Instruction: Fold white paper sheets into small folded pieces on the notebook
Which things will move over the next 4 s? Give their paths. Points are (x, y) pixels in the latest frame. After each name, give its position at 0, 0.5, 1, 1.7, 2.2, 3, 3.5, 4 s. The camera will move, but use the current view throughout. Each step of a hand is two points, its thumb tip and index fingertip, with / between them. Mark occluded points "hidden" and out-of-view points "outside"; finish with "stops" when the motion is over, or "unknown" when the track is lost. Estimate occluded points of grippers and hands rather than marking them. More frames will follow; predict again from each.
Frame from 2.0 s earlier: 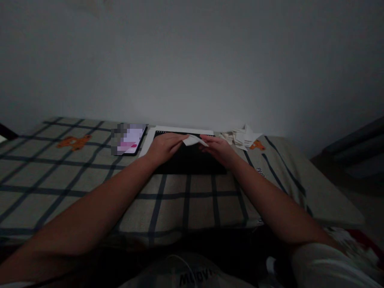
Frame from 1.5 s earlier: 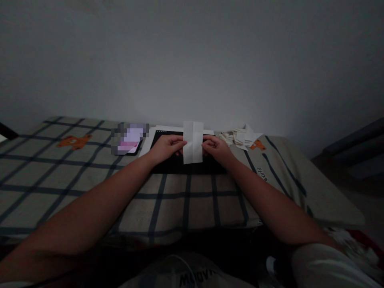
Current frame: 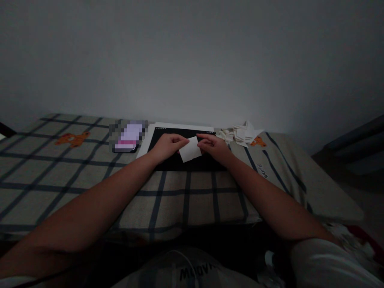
small white paper sheet: (190, 149) (192, 152) (193, 150) (193, 158) (193, 153) (189, 149) stops
right hand: (198, 145)/(195, 137) (198, 144)/(199, 146) (199, 142)/(199, 144) (194, 147)/(195, 148) (198, 142)/(199, 144) (197, 155)/(193, 147) (198, 149)/(194, 147) (198, 146)/(195, 147)

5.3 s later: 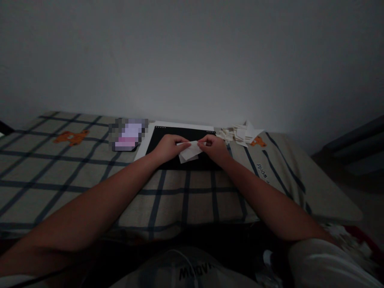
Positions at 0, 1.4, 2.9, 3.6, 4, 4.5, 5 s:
small white paper sheet: (190, 151) (191, 157) (198, 143) stops
left hand: (191, 145)/(190, 146) (191, 147)/(190, 149) (190, 149)/(193, 147) (195, 167)/(198, 152) (196, 169)/(199, 152) stops
right hand: (199, 144)/(199, 145) (193, 148)/(193, 140) (204, 140)/(203, 142) (207, 140)/(204, 142) (206, 144)/(204, 145) (205, 145)/(205, 148) (203, 147)/(204, 148)

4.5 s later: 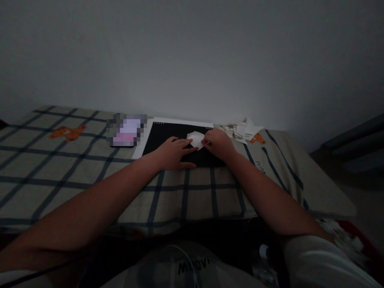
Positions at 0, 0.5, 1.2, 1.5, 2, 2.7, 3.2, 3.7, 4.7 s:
right hand: (204, 141)/(204, 145) (202, 144)/(203, 145) (203, 149)/(201, 151) (204, 150)/(200, 152) (204, 150)/(200, 152) (203, 151)/(200, 153) (201, 154)/(200, 154) (198, 153)/(199, 150) (200, 142)/(194, 142)

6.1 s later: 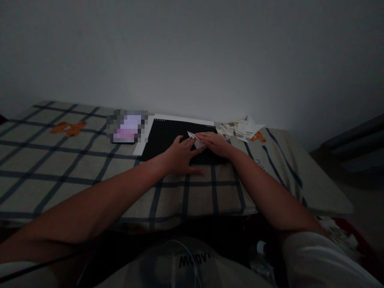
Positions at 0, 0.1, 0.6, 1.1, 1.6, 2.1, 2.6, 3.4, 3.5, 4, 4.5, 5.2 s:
small white paper sheet: (197, 142) (197, 142) (196, 142) (196, 143) (197, 144) (197, 144) (198, 144) (192, 145) (191, 145) (190, 140) stops
left hand: (204, 173)/(205, 148) (203, 173)/(204, 148) (202, 172)/(202, 149) (201, 171)/(201, 151) (192, 156)/(200, 149) (191, 154)/(196, 148) (193, 157)/(197, 146) (188, 145)/(187, 142) (187, 143)/(187, 143) (191, 150)/(189, 137) (193, 153)/(188, 139) (193, 149)/(188, 138)
right hand: (201, 141)/(194, 136) (201, 142)/(194, 137) (201, 142)/(194, 137) (200, 143)/(193, 137) (199, 144)/(194, 137) (200, 146)/(194, 138) (199, 152)/(195, 137) (200, 148)/(194, 146) (200, 148)/(193, 145) (201, 148)/(194, 144) (200, 148)/(193, 147) (197, 151)/(191, 152)

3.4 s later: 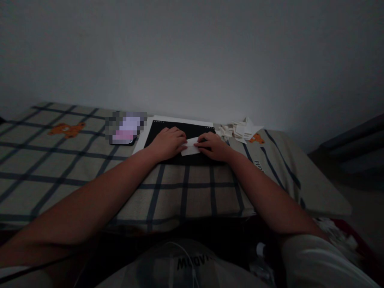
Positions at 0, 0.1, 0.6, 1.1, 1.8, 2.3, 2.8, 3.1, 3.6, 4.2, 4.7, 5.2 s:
left hand: (186, 146)/(186, 144) (186, 145)/(186, 144) (190, 152)/(188, 138) (192, 154)/(187, 140) (191, 150)/(187, 139) (188, 147)/(185, 142) (188, 146)/(183, 142) (189, 146)/(183, 142) (190, 148)/(186, 144) (189, 146)/(187, 143) (189, 149)/(189, 142) (193, 152)/(193, 138)

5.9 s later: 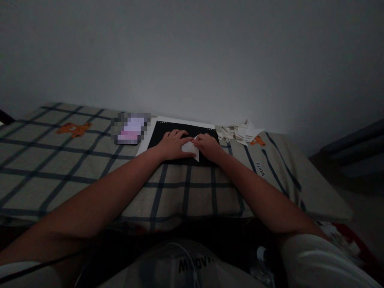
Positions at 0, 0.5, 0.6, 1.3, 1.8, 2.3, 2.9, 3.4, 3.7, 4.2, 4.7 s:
small white paper sheet: (191, 149) (190, 147) (190, 147) (191, 147) (192, 148) (194, 143) (194, 139) (194, 142) (194, 144) (194, 140) (198, 151)
left hand: (195, 155)/(194, 140) (195, 155)/(195, 140) (195, 155)/(195, 140) (195, 155)/(195, 139) (193, 153)/(196, 140) (189, 147)/(192, 147) (191, 148)/(189, 144) (190, 151)/(191, 150) (191, 151)/(190, 149) (189, 148)/(189, 121) (186, 149)/(192, 151)
right hand: (195, 144)/(193, 145) (193, 151)/(191, 153) (193, 153)/(191, 155) (194, 153)/(191, 155) (201, 148)/(195, 145) (203, 147)/(197, 142) (203, 145)/(201, 144) (204, 150)/(200, 150) (200, 152)/(199, 151) (200, 149)/(201, 141) (206, 146)/(201, 148)

